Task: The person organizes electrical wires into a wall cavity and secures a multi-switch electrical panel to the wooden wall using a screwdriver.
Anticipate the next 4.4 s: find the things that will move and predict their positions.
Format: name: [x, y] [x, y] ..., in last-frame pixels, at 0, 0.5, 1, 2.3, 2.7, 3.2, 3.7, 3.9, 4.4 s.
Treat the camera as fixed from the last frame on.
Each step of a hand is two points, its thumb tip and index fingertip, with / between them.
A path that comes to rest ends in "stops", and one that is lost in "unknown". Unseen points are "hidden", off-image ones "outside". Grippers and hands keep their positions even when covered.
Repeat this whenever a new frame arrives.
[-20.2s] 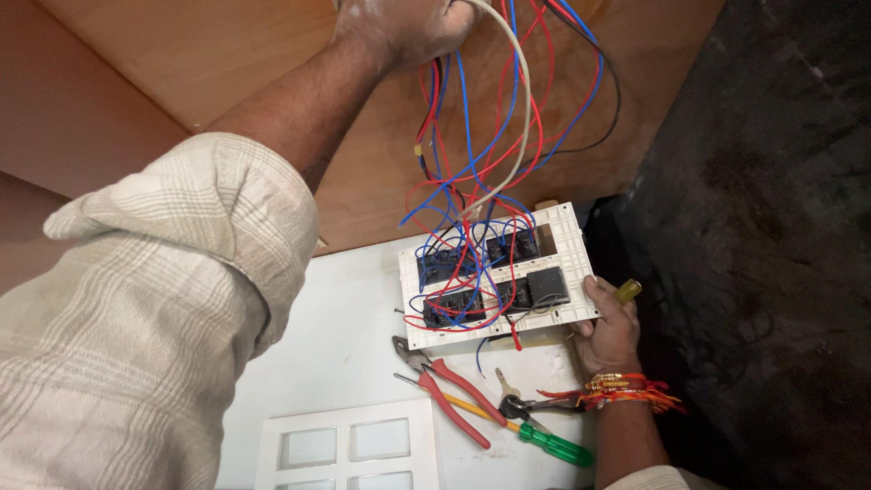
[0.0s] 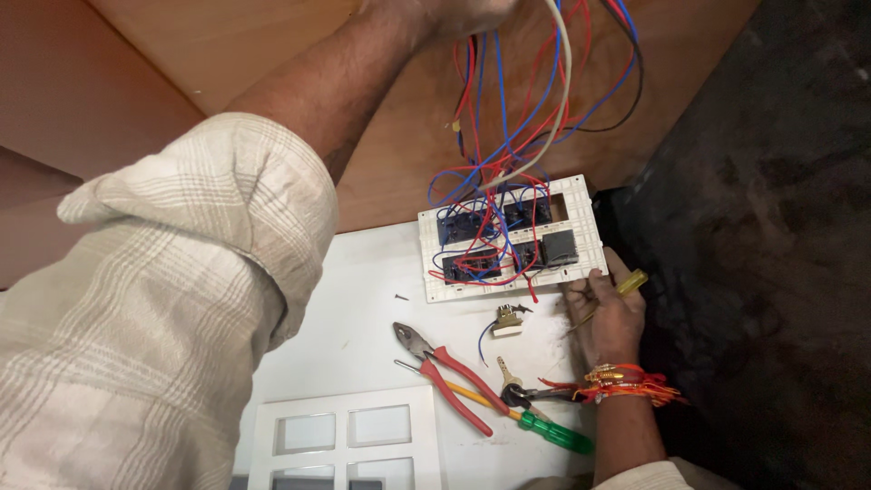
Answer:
white multi-switch electrical panel: [512, 240] [511, 240] [495, 249] [474, 285] [513, 227] [460, 178] [419, 194] [443, 209] [408, 190]
bundle of red and blue wires: hidden hidden [521, 67] outside outside outside outside outside outside
yellow-handled screwdriver: [623, 289] [624, 289] [612, 279] [628, 325] [654, 299] [709, 238] [440, 80] [542, 101] [797, 88]
beige cable: hidden hidden [572, 80] outside outside outside outside hidden outside
right hand: [596, 272]/[598, 248] [594, 273]/[596, 249] [585, 266]/[572, 259] [585, 329]/[576, 304] [608, 301]/[607, 279] [676, 233]/[690, 213] [440, 98]/[473, 110] [535, 98]/[558, 61] [740, 116]/[738, 82]

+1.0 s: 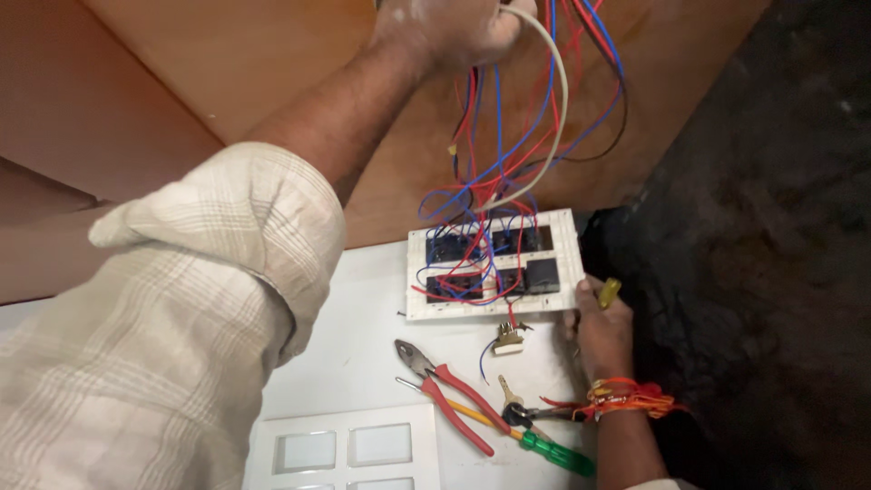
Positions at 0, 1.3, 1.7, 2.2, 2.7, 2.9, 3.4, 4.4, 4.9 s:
white multi-switch electrical panel: [494, 265] [473, 300] [512, 244] [457, 201] [419, 216] [441, 231] [409, 214] [459, 171] [465, 169]
bundle of red and blue wires: [517, 95] [522, 35] outside outside outside outside outside outside outside
yellow-handled screwdriver: [607, 295] [624, 341] [649, 316] [694, 257] [454, 127] [532, 153] [749, 132] [594, 118] [575, 128]
beige cable: [563, 109] outside outside outside outside outside outside outside outside
left hand: [518, 9]/[496, 16] [584, 48]/[606, 79] outside outside outside outside outside outside outside
right hand: [582, 282]/[569, 276] [582, 345]/[574, 320] [605, 317]/[604, 295] [665, 252]/[679, 233] [439, 129]/[469, 140] [522, 134]/[543, 101] [713, 147]/[712, 117] [576, 130]/[592, 132] [558, 146]/[561, 146]

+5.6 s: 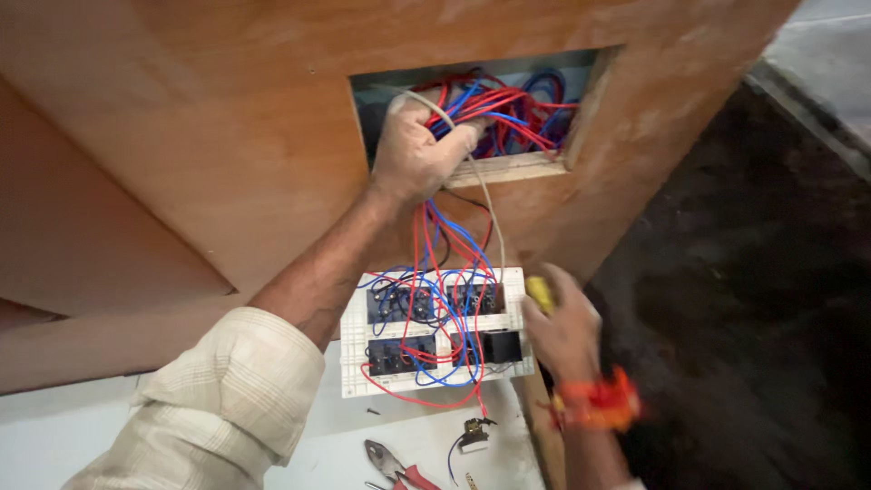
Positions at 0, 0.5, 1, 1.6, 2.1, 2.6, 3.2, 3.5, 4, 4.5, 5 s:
white multi-switch electrical panel: [437, 329] [430, 328] [417, 332] [420, 337] [412, 345] [428, 347] [415, 306] [412, 319] [442, 306] [434, 301] [457, 287]
bundle of red and blue wires: [470, 122] [467, 122] [453, 105] [437, 127] [421, 158] [423, 173] [432, 134] [431, 143] [465, 132] [440, 127] [413, 103]
yellow-handled screwdriver: [540, 294] [488, 425] stops
left hand: [483, 124]/[473, 136] [477, 126]/[462, 145] [464, 113]/[456, 130] [448, 134]/[427, 156] [419, 221]/[391, 188] [438, 244]/[449, 273] [374, 64]/[402, 91] [362, 49]/[391, 80] [414, 70]/[435, 89] [414, 61]/[442, 75] [349, 282]/[393, 276]
right hand: [527, 294]/[545, 264] [494, 424]/[505, 414] [505, 278]/[509, 259] [454, 132]/[454, 120] [459, 144]/[441, 132] [466, 139]/[449, 124] [427, 207]/[434, 158] [428, 210]/[434, 167] [426, 200]/[406, 181] [423, 170]/[428, 178] [401, 153]/[373, 110]

